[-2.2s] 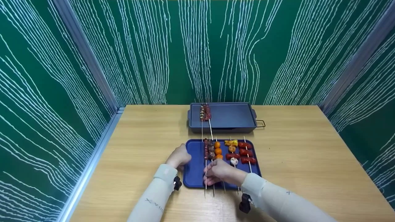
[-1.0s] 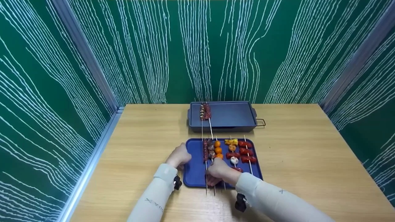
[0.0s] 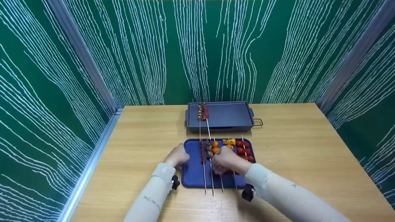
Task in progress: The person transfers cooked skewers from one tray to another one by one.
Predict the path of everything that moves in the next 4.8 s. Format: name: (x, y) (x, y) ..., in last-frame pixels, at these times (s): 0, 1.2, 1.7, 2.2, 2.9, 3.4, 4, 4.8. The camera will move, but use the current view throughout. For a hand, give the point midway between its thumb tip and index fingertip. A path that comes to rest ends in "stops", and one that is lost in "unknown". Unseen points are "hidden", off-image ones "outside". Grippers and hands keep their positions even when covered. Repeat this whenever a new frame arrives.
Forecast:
left hand: (192, 148) (193, 145) (196, 135) (206, 131) (211, 129) (212, 129) (211, 127) (206, 131)
right hand: (219, 163) (259, 156) (265, 163) stops

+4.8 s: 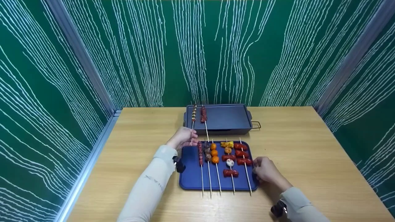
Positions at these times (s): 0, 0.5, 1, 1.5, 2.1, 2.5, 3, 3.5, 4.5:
thin yellow and dark mixed skewer: (193, 122) (193, 125) (191, 129) (190, 136) (190, 149) (192, 156) (192, 161) (195, 160) (197, 162)
left hand: (204, 134) (202, 139) (201, 145) (199, 153) (200, 167) (202, 175) stops

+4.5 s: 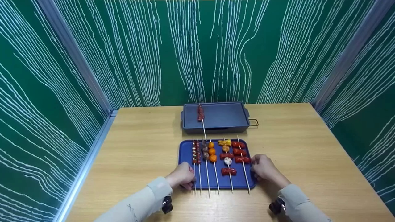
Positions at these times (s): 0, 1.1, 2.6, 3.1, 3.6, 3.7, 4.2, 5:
thick red meat skewer: (202, 120) (202, 120) (202, 119) (202, 120) (202, 119) (202, 119) (200, 117) (198, 113)
left hand: (201, 177) (210, 136) (214, 133) (213, 131) (216, 130) (216, 129) (214, 128) (210, 126)

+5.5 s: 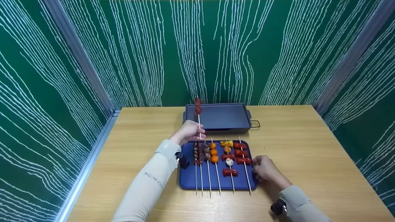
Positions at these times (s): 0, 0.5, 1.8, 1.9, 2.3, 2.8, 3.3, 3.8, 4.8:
thick red meat skewer: (199, 114) (195, 117) (193, 135) (192, 137) (190, 143) (189, 155) (188, 160) stops
left hand: (210, 128) (207, 133) (204, 153) (204, 155) (200, 161) (198, 174) (198, 178) stops

